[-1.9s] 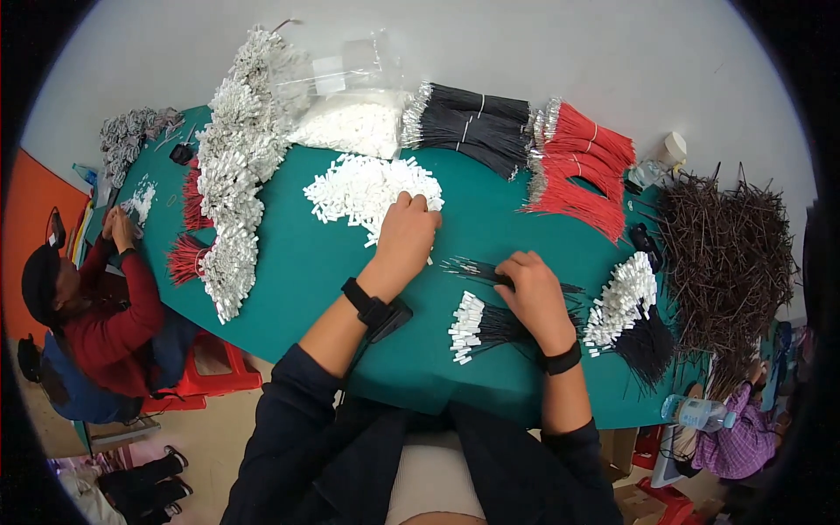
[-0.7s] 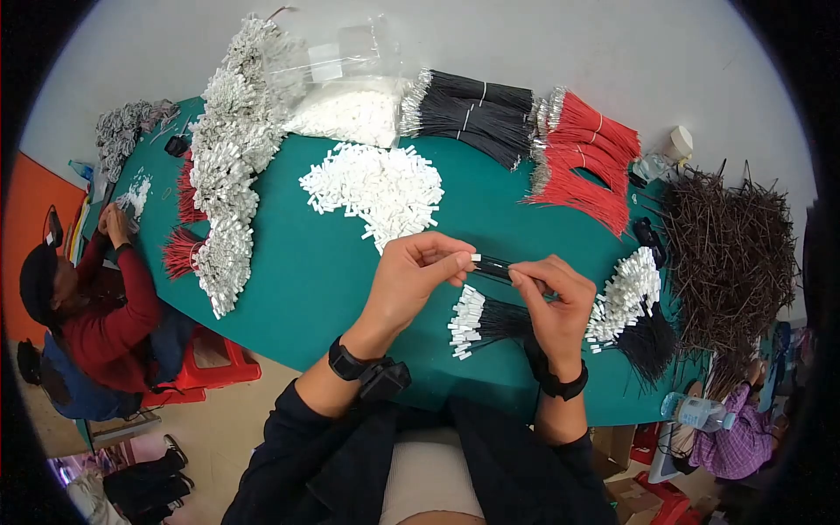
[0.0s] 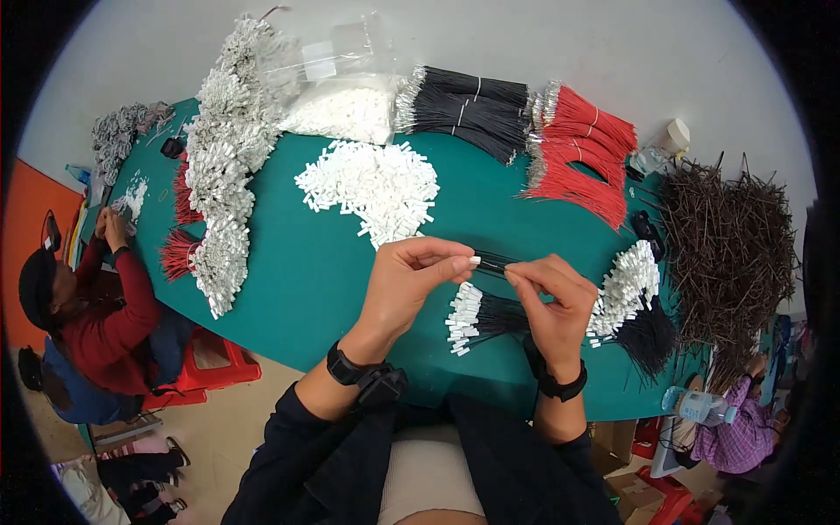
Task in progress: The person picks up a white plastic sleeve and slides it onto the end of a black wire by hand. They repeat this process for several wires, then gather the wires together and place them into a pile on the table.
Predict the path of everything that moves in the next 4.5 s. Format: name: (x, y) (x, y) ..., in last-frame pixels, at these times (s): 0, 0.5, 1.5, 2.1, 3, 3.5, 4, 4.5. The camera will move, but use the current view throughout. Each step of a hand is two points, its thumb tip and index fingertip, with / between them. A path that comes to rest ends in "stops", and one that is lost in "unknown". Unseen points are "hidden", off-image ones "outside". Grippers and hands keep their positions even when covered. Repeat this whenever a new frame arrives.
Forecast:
white plastic sleeve: (475, 261) (474, 261) (477, 273) (475, 274) (480, 298) hidden hidden hidden
black wire: (514, 274) (514, 275) (512, 280) (511, 280) (508, 305) hidden hidden hidden
white plastic sleeve: hidden hidden hidden hidden hidden hidden (451, 245) (468, 264)
left hand: (461, 261)/(466, 250) (466, 266)/(468, 251) (469, 277)/(471, 267) (469, 277)/(471, 270) (472, 299)/(475, 291) (423, 213)/(426, 208) (450, 246)/(453, 241) (460, 255)/(461, 258)
right hand: (513, 274)/(514, 265) (516, 276)/(516, 267) (507, 284)/(504, 276) (501, 282)/(499, 274) (499, 303)/(499, 292) (496, 268)/(499, 261) (505, 261)/(507, 262) (505, 272)/(506, 270)

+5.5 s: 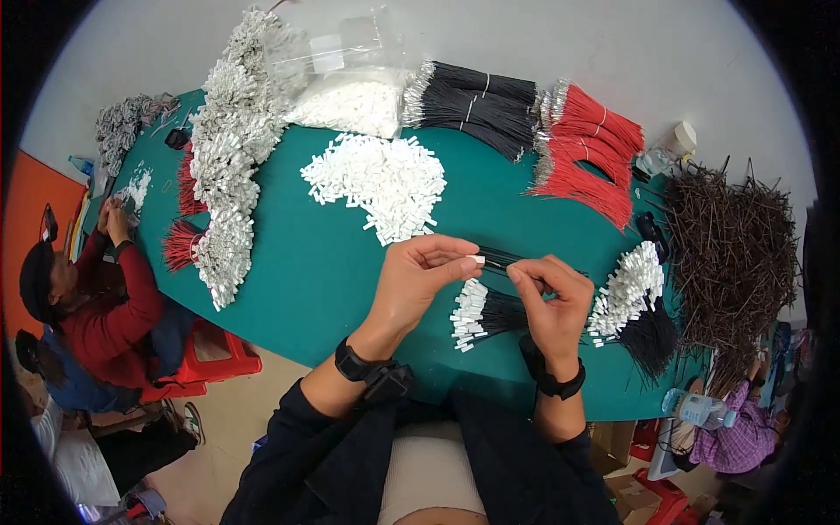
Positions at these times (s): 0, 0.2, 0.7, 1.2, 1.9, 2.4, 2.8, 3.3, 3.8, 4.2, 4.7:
bundle of black wires with white sleeves: (493, 312) (493, 312) (493, 312) (493, 312) (493, 312) (493, 312) (493, 312) (493, 312) (502, 316) (504, 335) (501, 343)
white plastic sleeve: (478, 260) (477, 259) (479, 264) (480, 268) (479, 271) (481, 271) (483, 272) (479, 280) hidden hidden hidden
left hand: (470, 260)/(473, 248) (471, 263)/(473, 249) (470, 265)/(473, 256) (472, 271)/(473, 260) (474, 273)/(474, 266) (475, 273)/(475, 267) (477, 274)/(478, 269) (476, 282)/(475, 273) (488, 318)/(491, 286) (478, 336)/(484, 312) (480, 325)/(480, 316)

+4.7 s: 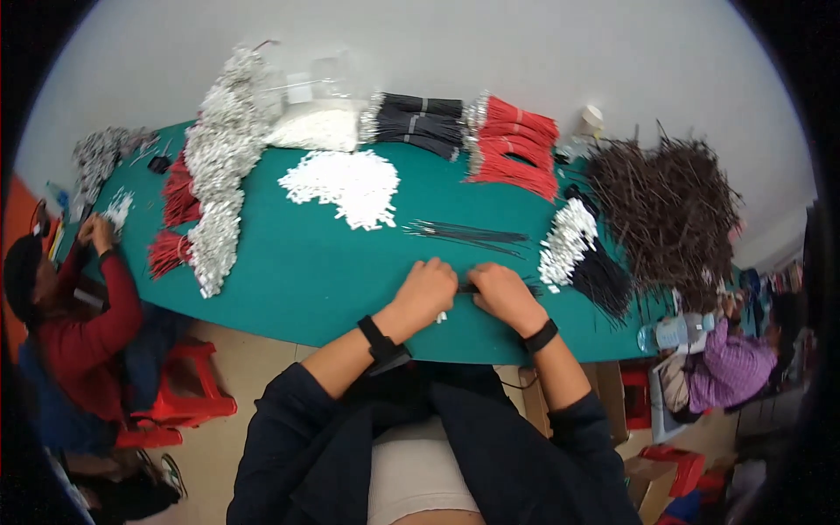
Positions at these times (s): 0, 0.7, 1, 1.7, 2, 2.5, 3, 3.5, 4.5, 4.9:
bundle of black wires with white sleeves: (466, 289) (522, 280) (576, 280) hidden hidden hidden hidden hidden hidden hidden
white plastic sleeve: hidden hidden hidden hidden hidden (383, 221) (415, 223) (414, 226) (423, 231) (408, 233)
left hand: (446, 297)/(445, 289) (451, 284)/(446, 259) (424, 283)/(422, 276) (403, 267)/(399, 261) (383, 236)/(379, 226) (384, 225)/(381, 219) (416, 225)/(420, 225) (412, 228)/(422, 220) (419, 230)/(427, 228) (418, 230)/(423, 232)
right hand: (482, 289)/(478, 283) (546, 296)/(548, 287) (585, 302)/(589, 292) (485, 260)/(486, 239) (453, 242)/(455, 230) (458, 232)/(461, 227) (456, 232)/(458, 228) (454, 216)/(454, 214) (444, 227)/(441, 218) (442, 230)/(440, 223)

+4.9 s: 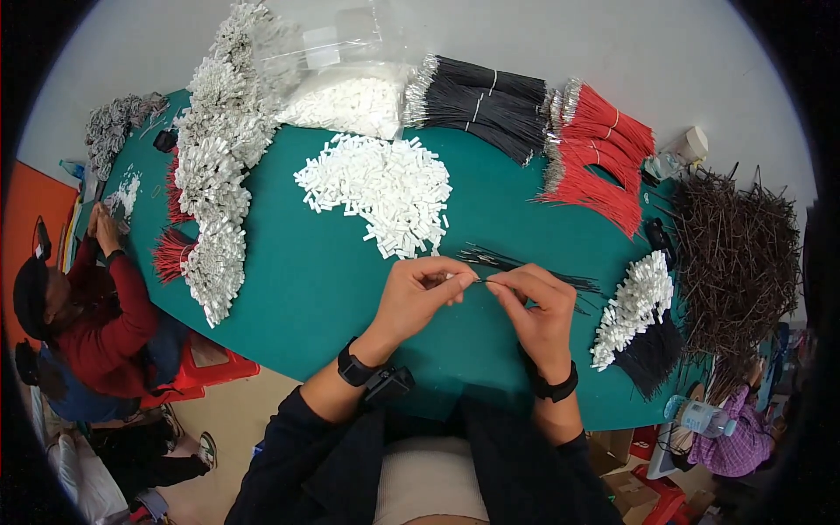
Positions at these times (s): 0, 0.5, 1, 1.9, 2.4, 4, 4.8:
white plastic sleeve: (453, 276) (453, 277) (465, 270) (450, 258) (450, 258) (476, 274) (480, 283)
left hand: (466, 276)/(472, 276) (468, 278)/(475, 276) (461, 269)/(477, 268) (454, 262)/(467, 255) (454, 258)/(466, 253) (466, 270)/(473, 267) (477, 284)/(479, 278)

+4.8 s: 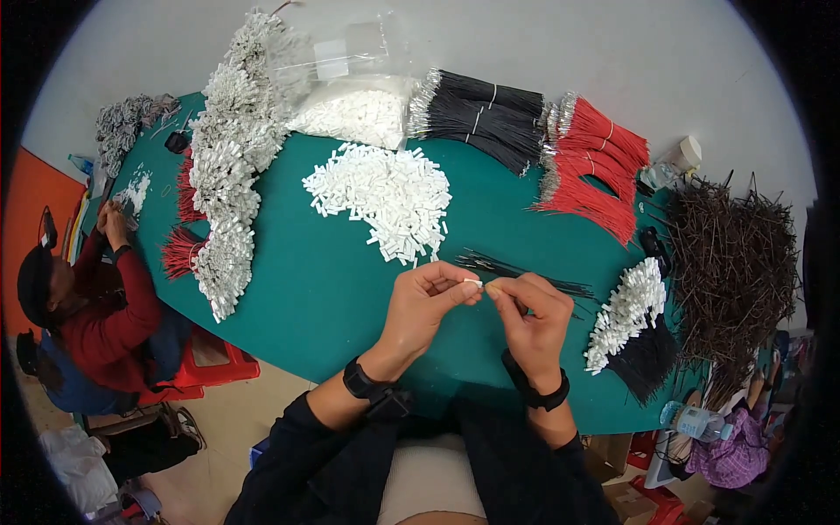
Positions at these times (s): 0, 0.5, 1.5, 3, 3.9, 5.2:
white plastic sleeve: (474, 282) (452, 330) stops
black wire: (514, 297) (492, 333) stops
black wire: hidden (507, 283) (517, 297) stops
left hand: (472, 285)/(474, 279) (450, 272)/(446, 255) (467, 303)/(474, 278) (465, 286)/(464, 270) (465, 288)/(469, 276) (465, 289)/(468, 282)
right hand: (493, 289)/(495, 283) (510, 300)/(514, 289) (512, 294)/(514, 288) (502, 298)/(504, 294) stops

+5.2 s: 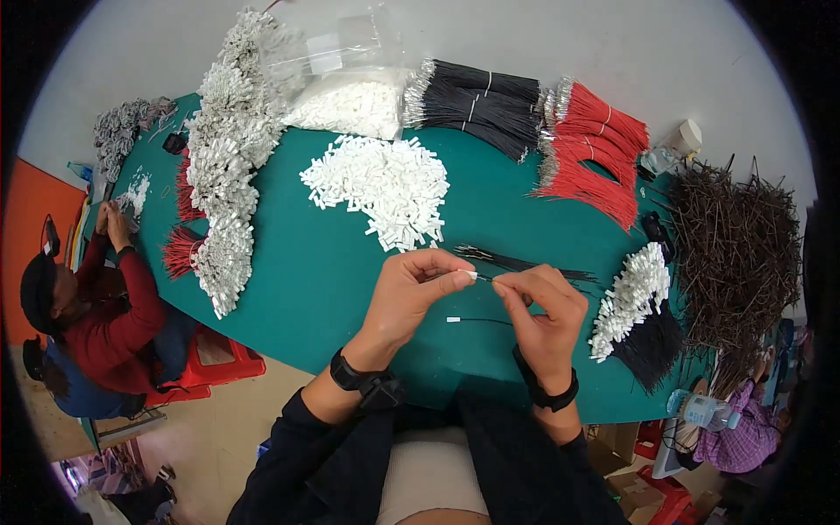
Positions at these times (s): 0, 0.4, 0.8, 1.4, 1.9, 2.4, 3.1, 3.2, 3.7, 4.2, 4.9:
white plastic sleeve: (471, 274) (473, 276) (475, 277) (474, 282) (452, 325) stops
black wire: (516, 289) (515, 288) (516, 289) (515, 294) (493, 331) stops
white plastic sleeve: hidden hidden hidden hidden hidden hidden hidden hidden (453, 264) (458, 272) (474, 266)
black wire: hidden hidden hidden hidden (505, 280) (505, 287) (504, 289) (505, 289) (516, 279) stops
left hand: (465, 277)/(468, 269) (469, 278)/(469, 273) (468, 277)/(470, 271) (471, 285)/(472, 278) (444, 247)/(441, 233) (451, 247)/(448, 237) (434, 240)/(435, 232) (436, 238)/(437, 229) (465, 268)/(468, 262) (472, 277)/(474, 272) (467, 268)/(483, 253)

